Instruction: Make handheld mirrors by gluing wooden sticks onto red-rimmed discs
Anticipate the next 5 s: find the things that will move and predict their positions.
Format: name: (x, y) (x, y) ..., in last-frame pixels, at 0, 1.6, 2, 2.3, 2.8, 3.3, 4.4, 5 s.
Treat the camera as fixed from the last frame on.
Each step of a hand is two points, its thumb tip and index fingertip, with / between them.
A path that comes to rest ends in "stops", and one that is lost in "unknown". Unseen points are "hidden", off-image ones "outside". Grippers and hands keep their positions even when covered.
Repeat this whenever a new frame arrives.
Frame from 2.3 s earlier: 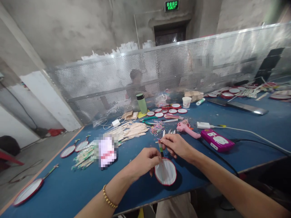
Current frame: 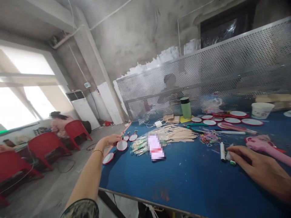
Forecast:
red-rimmed mirror with stick handle: (108, 159) (108, 159) (110, 157) (111, 154) (119, 148) (121, 146) stops
red-rimmed disc: (209, 122) (209, 122) (209, 122) (209, 122) (209, 122) (209, 122) (209, 122) (215, 112)
left hand: (123, 142)/(121, 142) (118, 140)/(118, 141) (111, 163)/(112, 151) (113, 155)/(112, 150) (118, 145)/(115, 144) (176, 151)/(180, 152) (210, 123)/(209, 124) (215, 113)/(216, 113)
right hand: (230, 154)/(226, 152) (230, 154)/(227, 154) (229, 157)/(226, 155) (229, 157)/(227, 156) (229, 157)/(225, 156) (225, 157)/(220, 160) (224, 169)/(222, 172) (229, 165)/(227, 169)

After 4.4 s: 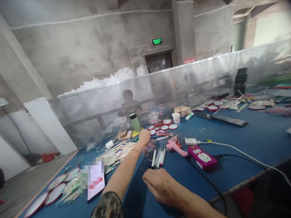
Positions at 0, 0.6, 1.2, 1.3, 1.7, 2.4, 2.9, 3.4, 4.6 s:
red-rimmed disc: (152, 132) (153, 126) (148, 153) (146, 145) (134, 156) (131, 156) (132, 156) (144, 169) (141, 170)
left hand: (150, 136)/(150, 137) (151, 127)/(152, 127) (144, 166)/(149, 162) (136, 156)/(138, 150) (134, 159)/(133, 161) (131, 161)/(131, 158) (131, 160)/(131, 157) (142, 168)/(142, 165) (138, 166)/(138, 167)
right hand: (147, 181)/(146, 185) (149, 176)/(148, 180) (148, 151)/(147, 151) (146, 144)/(144, 143) (137, 144)/(136, 148) (147, 137)/(147, 142) (143, 145)/(142, 145) (142, 151)/(141, 153) (132, 161)/(136, 161)

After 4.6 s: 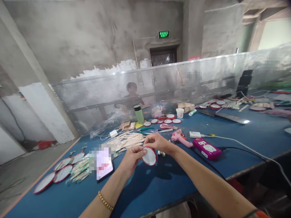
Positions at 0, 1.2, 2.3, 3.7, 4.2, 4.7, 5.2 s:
red-rimmed disc: (149, 156) (144, 156) (132, 147) (137, 147) stops
left hand: (149, 151)/(147, 152) (145, 149)/(140, 151) (130, 145)/(129, 145) (136, 145)/(133, 146) (134, 143)/(135, 144) (132, 140)/(130, 144) (133, 139)/(130, 144)
right hand: (143, 146)/(145, 148) (144, 147)/(146, 151) (138, 156)/(139, 151) (138, 148)/(138, 148) stops

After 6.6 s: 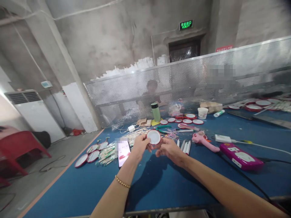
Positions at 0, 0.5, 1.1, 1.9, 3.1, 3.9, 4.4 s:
red-rimmed disc: (154, 137) (156, 139) (160, 148) (158, 145) (161, 151) stops
left hand: (152, 140)/(153, 139) (155, 140)/(154, 140) (158, 141)/(159, 143) (156, 147)/(154, 146) (155, 149)/(157, 150) stops
right hand: (161, 149)/(155, 143) (161, 144)/(159, 141) (159, 141)/(160, 146) (175, 128)/(173, 130) (174, 126)/(173, 126) (175, 130)/(173, 131) (174, 130)/(173, 131)

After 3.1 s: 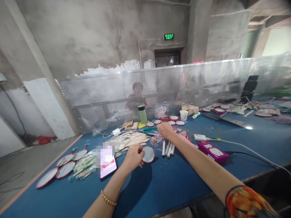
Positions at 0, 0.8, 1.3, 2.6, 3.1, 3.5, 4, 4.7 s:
red-rimmed disc: (148, 154) (148, 154) (148, 154) (147, 154) (150, 160) (150, 162) stops
left hand: (142, 153)/(144, 154) (142, 153)/(144, 153) (142, 153)/(144, 154) (142, 153)/(145, 153) (147, 156)/(150, 154) (148, 146)/(150, 143) (151, 136)/(154, 136) (156, 143)/(155, 143)

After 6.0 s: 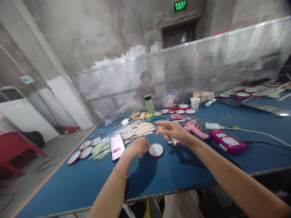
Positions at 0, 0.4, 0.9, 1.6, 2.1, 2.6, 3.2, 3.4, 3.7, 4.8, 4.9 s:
red-rimmed disc: (156, 150) (155, 147) (156, 142) (154, 139) (156, 141) (155, 137) (150, 133) (151, 134) (151, 133) (153, 138) (151, 136)
left hand: (149, 148)/(146, 151) (152, 145)/(151, 146) (150, 140)/(153, 139) (148, 135)/(150, 135) (150, 136)/(152, 136) (148, 134)/(154, 130) (144, 130)/(150, 126) (144, 130)/(150, 126) (144, 131)/(150, 127) (146, 133)/(152, 130) (145, 133)/(151, 128)
right hand: (158, 131)/(153, 122) (155, 137)/(152, 127) (156, 145)/(150, 134) (152, 139)/(155, 142) (151, 141)/(150, 139) (151, 137)/(154, 141) (154, 141)/(150, 139) (155, 143)/(150, 139) (156, 143)/(151, 140) (158, 126)/(157, 129) (165, 118)/(163, 119)

